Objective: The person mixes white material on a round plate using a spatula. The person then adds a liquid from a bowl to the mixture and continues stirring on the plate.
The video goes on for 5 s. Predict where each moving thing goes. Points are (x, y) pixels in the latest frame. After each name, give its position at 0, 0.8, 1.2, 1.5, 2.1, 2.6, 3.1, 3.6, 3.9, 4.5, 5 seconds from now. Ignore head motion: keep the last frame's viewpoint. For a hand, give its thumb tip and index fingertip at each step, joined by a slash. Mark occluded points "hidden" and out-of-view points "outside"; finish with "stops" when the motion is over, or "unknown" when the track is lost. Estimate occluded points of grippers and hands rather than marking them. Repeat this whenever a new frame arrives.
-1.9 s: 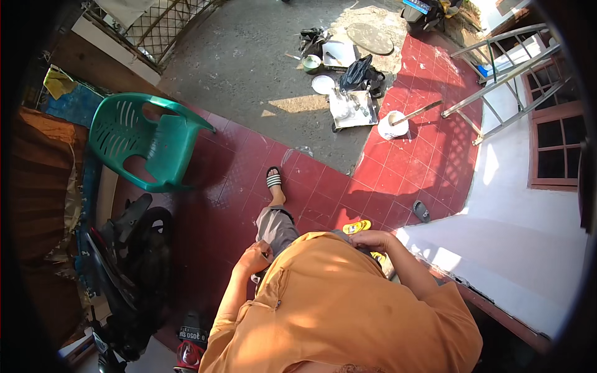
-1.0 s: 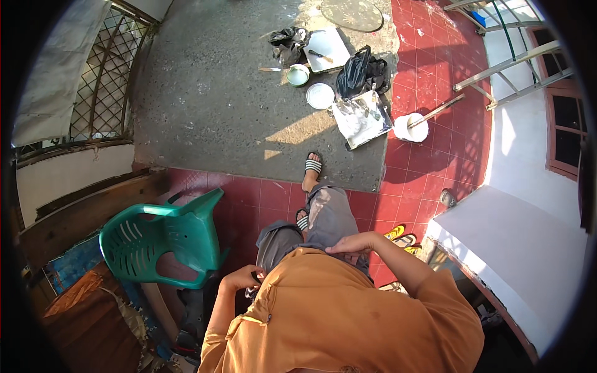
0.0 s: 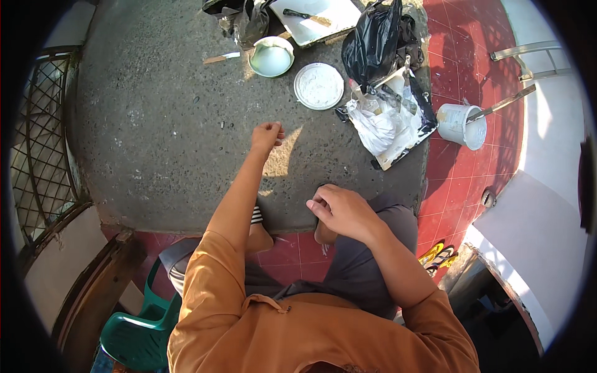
round white plate: (319, 86) (312, 86) (305, 93) (310, 93) (314, 86) (302, 47) (295, 43) (297, 45) (295, 13) (314, 17) (305, 55)
left hand: (279, 122)/(281, 127) (288, 90)/(287, 89) (284, 97)/(285, 98) (286, 100)/(288, 100) (286, 94)/(290, 94) (272, 58)/(276, 58) (269, 54)/(272, 53) (270, 55)/(272, 54) (276, 19)/(272, 17) (300, 20)/(298, 16) (276, 62)/(277, 59)
right hand: (311, 206)/(321, 205) (349, 169)/(354, 160) (341, 165)/(345, 156) (333, 169)/(338, 159) (322, 170)/(328, 158) (321, 164)/(325, 152) (315, 164)/(320, 152) (313, 161)/(318, 149) (317, 164)/(323, 153) (315, 165)/(322, 153) (341, 153)/(346, 144)

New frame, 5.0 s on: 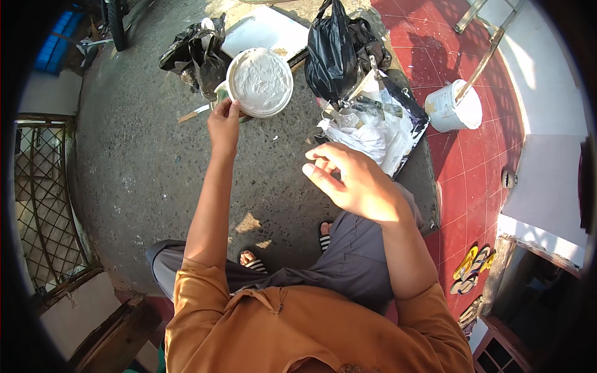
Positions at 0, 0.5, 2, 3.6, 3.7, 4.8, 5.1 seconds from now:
round white plate: (259, 83) (285, 154) (293, 163) (291, 162) (287, 159) (300, 159) (298, 159)
metal spatula with dark handle: (360, 108) (360, 108) (317, 176) (296, 176) (293, 174) (293, 164) (291, 171)
left hand: (236, 100)/(237, 98) (265, 168)/(267, 168) (281, 182)/(282, 184) (279, 178)/(278, 177) (278, 178)/(276, 176) (285, 174)/(284, 173) (285, 174)/(284, 173)
right hand: (308, 171)/(316, 161) (385, 122)/(386, 119) (335, 193)/(331, 183) (315, 194)/(311, 183) (311, 190)/(307, 179) (306, 178)/(304, 168) (305, 184)/(303, 174)

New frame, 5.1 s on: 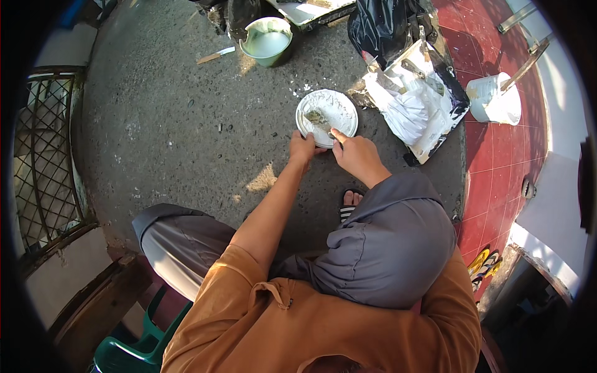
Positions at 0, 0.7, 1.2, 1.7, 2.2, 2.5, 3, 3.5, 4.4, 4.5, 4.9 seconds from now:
round white plate: (326, 118) (320, 116) (316, 111) (317, 116) (314, 119) (313, 117) (311, 110) (308, 79) (438, 86) (441, 90) (442, 96)
metal spatula with dark handle: (324, 124) (352, 139) (343, 117) (352, 118) (323, 115) (333, 124) (332, 123) hidden hidden hidden hidden
left hand: (310, 132)/(308, 132) (302, 127)/(299, 127) (300, 122)/(296, 122) (295, 124)/(291, 122) (290, 128)/(288, 127) (290, 127)/(290, 125) (287, 122)/(290, 119) (277, 92)/(280, 89) (418, 78)/(410, 77) (423, 81)/(413, 78) (427, 87)/(418, 85)
right hand: (336, 144)/(333, 133) (363, 158)/(361, 146) (357, 135)/(355, 123) (368, 131)/(362, 120) (340, 128)/(333, 116) (349, 139)/(344, 123) (347, 143)/(345, 129) unknown

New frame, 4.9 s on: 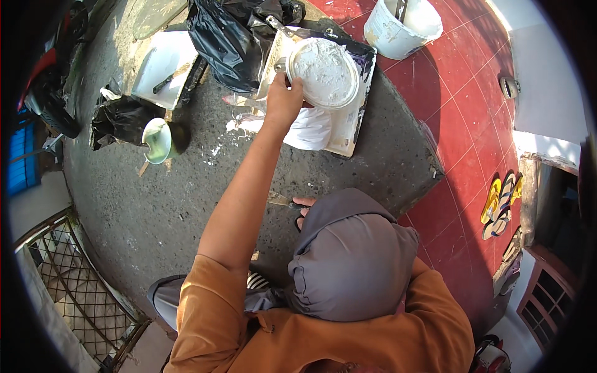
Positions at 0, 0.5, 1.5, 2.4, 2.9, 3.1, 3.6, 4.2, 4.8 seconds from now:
round white plate: (323, 74) (320, 90) (151, 85) (228, 179) (242, 176) (241, 174) (246, 180) stops
metal spatula with dark handle: hidden hidden (275, 216) (280, 193) (269, 190) (254, 188) (270, 185) (250, 183) (246, 189)
left hand: (301, 78)/(296, 80) (294, 96)/(295, 98) (149, 88)/(145, 86) (215, 194)/(219, 189) (229, 192)/(228, 188) (227, 190)/(224, 187) (214, 179)/(208, 178) (265, 203)/(251, 196) (265, 203)/(252, 196)

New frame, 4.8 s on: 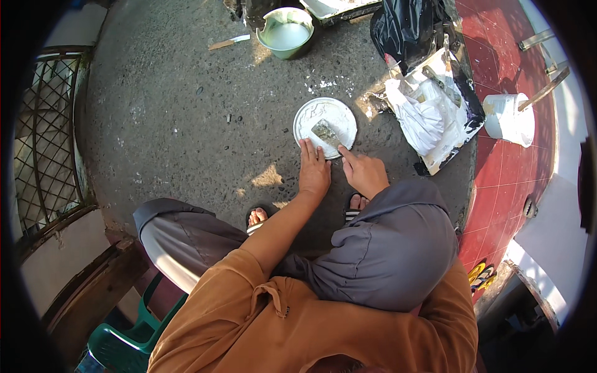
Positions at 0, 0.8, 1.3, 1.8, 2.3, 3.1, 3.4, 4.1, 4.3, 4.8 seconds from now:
round white plate: (325, 128) (325, 126) (325, 127) (325, 126) (321, 118) (319, 113) (318, 76) (471, 93) (464, 99) (314, 83)
metal spatula with dark handle: (330, 138) (332, 142) (318, 142) (321, 125) (345, 140) (352, 158) (353, 166) (372, 181) (366, 176) (379, 163)
left hand: (328, 161)/(318, 147) (313, 152)/(305, 145) (296, 138)/(293, 142) (298, 139)/(295, 142) (298, 137)/(293, 140) (293, 126)/(297, 128) (284, 90)/(289, 94) (475, 108)/(466, 96) (471, 102)/(459, 86) (297, 109)/(299, 111)
right hand: (343, 161)/(340, 147) (347, 168)/(342, 152) (330, 174)/(326, 157) (332, 156)/(329, 138) (354, 167)/(350, 151) (366, 186)/(363, 167) (373, 199)/(373, 180) (386, 218)/(386, 200) (388, 219)/(388, 201) (379, 206)/(377, 189)

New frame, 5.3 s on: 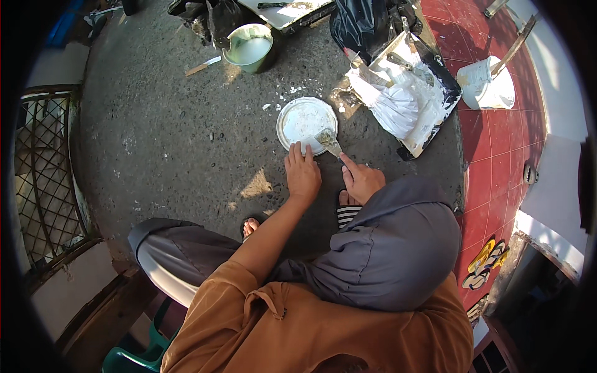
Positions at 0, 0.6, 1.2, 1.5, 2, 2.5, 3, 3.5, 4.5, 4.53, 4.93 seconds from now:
round white plate: (307, 126) (306, 126) (305, 127) (300, 126) (301, 126) (303, 125) (304, 125) (294, 125) (289, 120) (287, 119) (279, 112)
metal spatula with dark handle: (333, 146) (325, 133) (330, 148) (322, 144) (304, 123) (310, 133) (307, 129) (309, 133) (351, 148) (351, 147) (346, 149)
left hand: (313, 162)/(304, 148) (314, 171)/(313, 151) (313, 173)/(313, 152) (313, 173)/(311, 149) (313, 174)/(313, 150) (315, 175)/(313, 150) (315, 174)/(314, 148) (309, 174)/(306, 147) (295, 153)/(295, 148) (292, 152)/(291, 148) (260, 136)/(253, 136)
right hand: (344, 170)/(340, 154) (338, 158)/(335, 147) (343, 170)/(337, 158) (335, 166)/(330, 151) (320, 148)/(317, 134) (324, 154)/(319, 142) (329, 152)/(321, 138) (325, 154)/(318, 140) (359, 178)/(356, 163) stops

